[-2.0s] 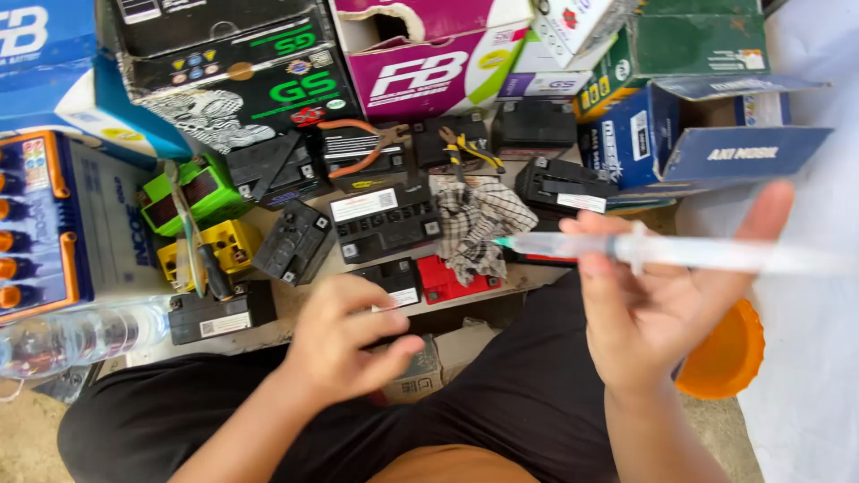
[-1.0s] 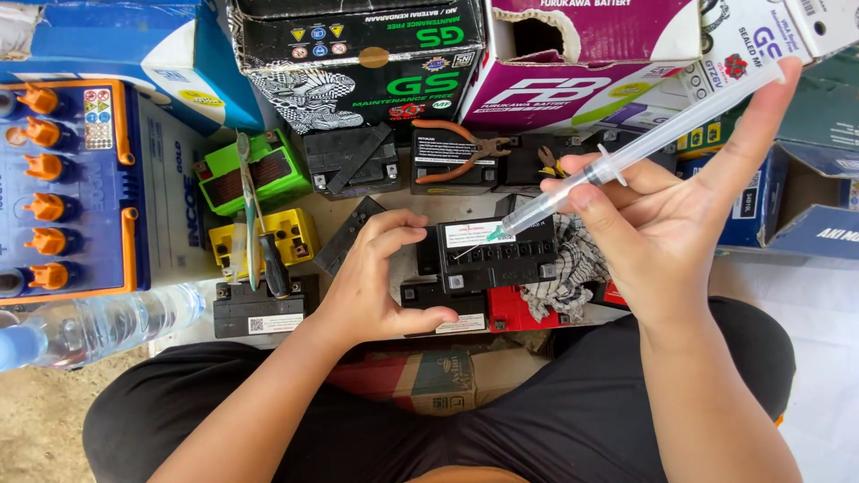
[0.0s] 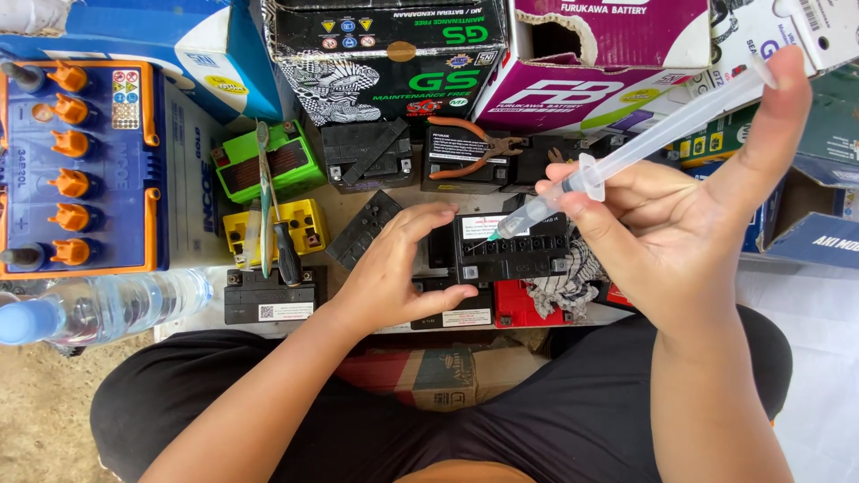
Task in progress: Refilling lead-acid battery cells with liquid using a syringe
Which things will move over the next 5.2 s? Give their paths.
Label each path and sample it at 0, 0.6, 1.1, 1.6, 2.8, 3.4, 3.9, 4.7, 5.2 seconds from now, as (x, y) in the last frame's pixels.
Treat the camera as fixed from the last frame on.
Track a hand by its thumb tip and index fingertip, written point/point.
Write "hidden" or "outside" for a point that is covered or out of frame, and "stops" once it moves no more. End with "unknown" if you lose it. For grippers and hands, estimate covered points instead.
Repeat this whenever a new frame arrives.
clear plastic syringe with green needle hub: (584, 180) (583, 207) (584, 214) stops
right hand: (581, 194)/(787, 94) (572, 225)/(798, 165) (583, 225)/(792, 182) (585, 216)/(762, 179) (577, 217)/(739, 180) (576, 220)/(727, 180) (573, 217)/(722, 181) (576, 218)/(706, 178) (572, 216)/(695, 176)

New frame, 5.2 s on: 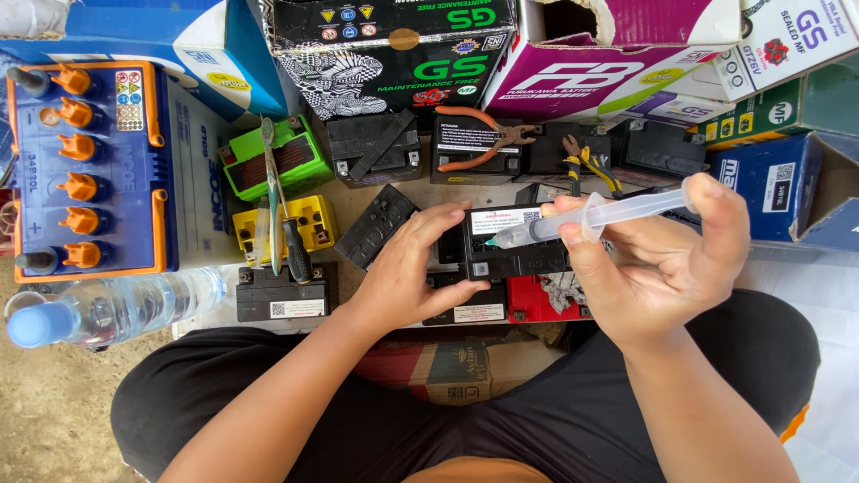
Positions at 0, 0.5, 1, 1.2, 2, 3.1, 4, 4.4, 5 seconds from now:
clear plastic syringe with green needle hub: (588, 219) (587, 220) (587, 221) (587, 222) (583, 226) (574, 227) (615, 248) (798, 346) outside
black battery with white label and open cells: (523, 241) (523, 242) (523, 243) (523, 243) (523, 245) (521, 245) (518, 243) (542, 254) (668, 297)
left hand: (482, 285)/(458, 213) (483, 284)/(458, 214) (483, 286)/(458, 213) (483, 285)/(458, 214) (482, 287)/(457, 216) (482, 286)/(456, 215) (476, 286)/(452, 214) (485, 281)/(465, 214) outside
right hand: (581, 217)/(715, 180) (583, 220)/(704, 183) (582, 226)/(695, 205) (585, 228)/(694, 210) (581, 227)/(682, 209) (574, 235)/(640, 220) (610, 252)/(723, 236) (765, 362)/outside outside

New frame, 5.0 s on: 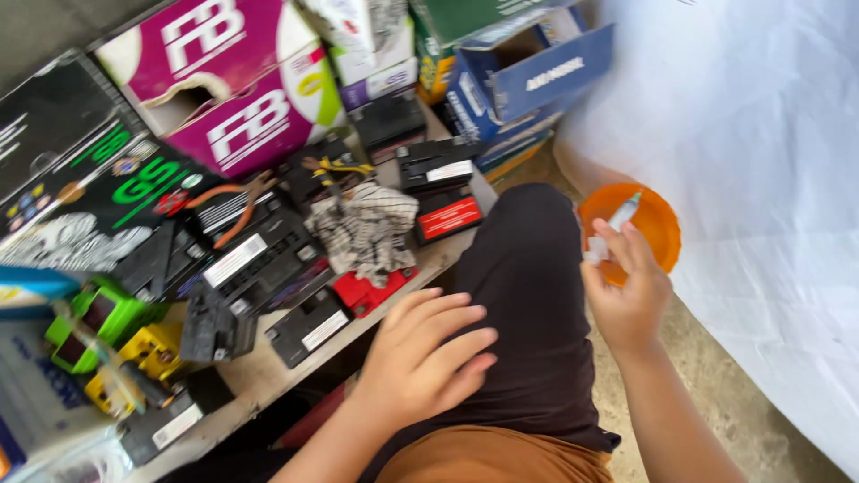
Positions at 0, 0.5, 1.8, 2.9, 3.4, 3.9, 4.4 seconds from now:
clear plastic syringe with green needle hub: (613, 228) (586, 220) (557, 236) stops
left hand: (491, 355)/(488, 332) (561, 253)/(569, 240) (546, 269)/(539, 267) (554, 246)/(540, 238) (545, 256)/(531, 221) (549, 249)/(541, 221) (553, 246)/(550, 219)
right hand: (596, 252)/(628, 226) (591, 258)/(616, 204) (575, 257)/(596, 249) (552, 241)/(533, 255) (550, 239)/(528, 249) (543, 243)/(523, 244) (550, 238)/(526, 242)

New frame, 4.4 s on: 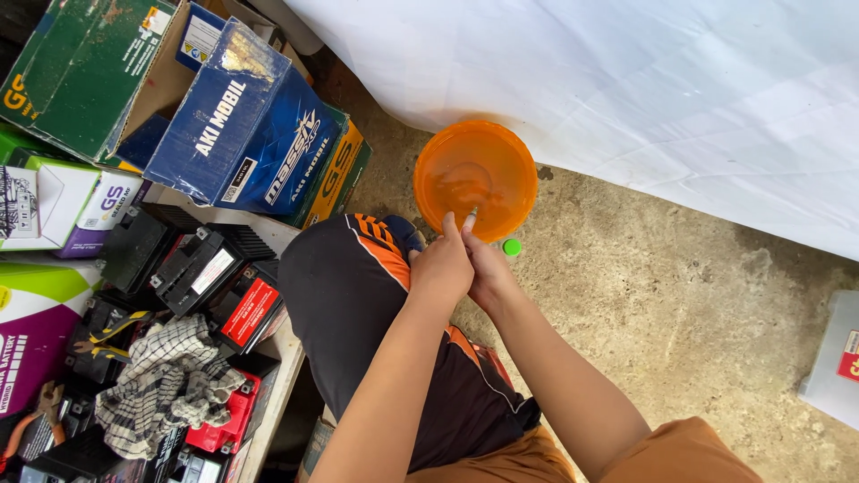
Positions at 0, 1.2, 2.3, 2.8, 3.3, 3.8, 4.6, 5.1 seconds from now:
clear plastic syringe with green needle hub: (467, 228) (457, 214) (457, 207) stops
right hand: (468, 226)/(451, 237) (458, 207)/(445, 223) (462, 196)/(449, 203) (461, 194)/(453, 202) (465, 192)/(461, 200) (467, 188)/(453, 197) (461, 203)/(449, 210) (463, 196)/(450, 205)

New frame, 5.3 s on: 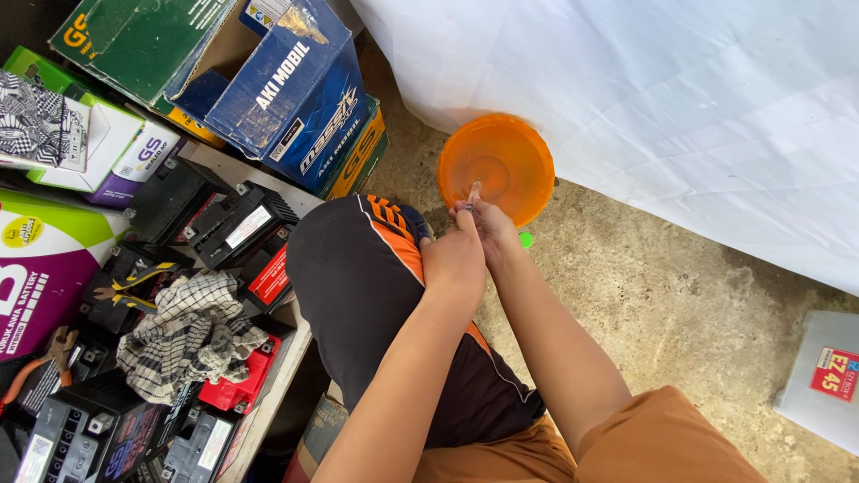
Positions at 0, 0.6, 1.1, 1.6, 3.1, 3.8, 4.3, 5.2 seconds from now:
clear plastic syringe with green needle hub: (471, 201) (478, 197) (456, 238) (296, 426) outside outside outside outside
black battery with white label and open cells: (62, 440) (62, 440) (62, 440) (62, 440) (62, 440) (82, 449) (88, 447) (91, 446)
left hand: (464, 245)/(464, 226) (469, 244)/(461, 216) (437, 322)/(424, 290) (241, 437)/(252, 376) outside outside outside outside
right hand: (477, 191)/(465, 200) (489, 183)/(474, 190) (465, 216)/(437, 229) (280, 396)/(290, 447) outside outside outside outside

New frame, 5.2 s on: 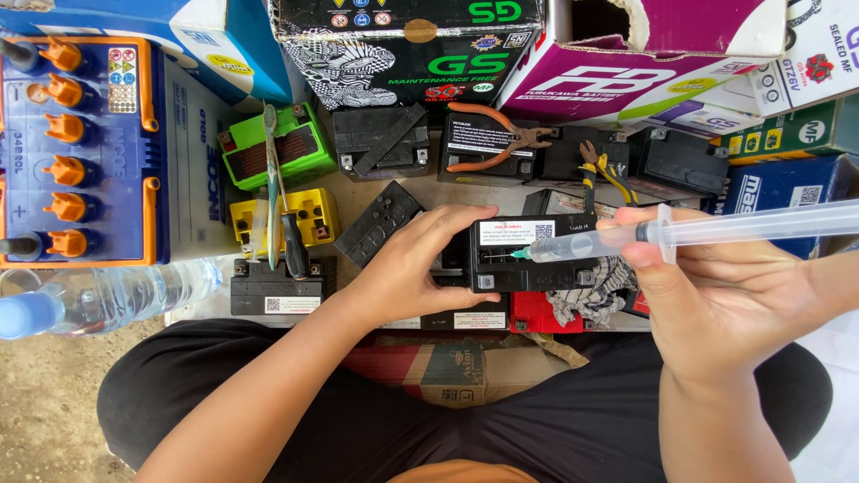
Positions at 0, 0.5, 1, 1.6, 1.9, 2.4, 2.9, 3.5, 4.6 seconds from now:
clear plastic syringe with green needle hub: (659, 233) (657, 238) (652, 239) (649, 239) (648, 240) (646, 241) (644, 241) stops
right hand: (638, 236)/(672, 232) (637, 238)/(768, 199) (628, 242)/(701, 206) (624, 238)/(763, 208) (618, 241)/(727, 206) (616, 240)/(674, 214) (619, 242)/(682, 206) (620, 243)/(798, 204) (620, 249)/(827, 234)

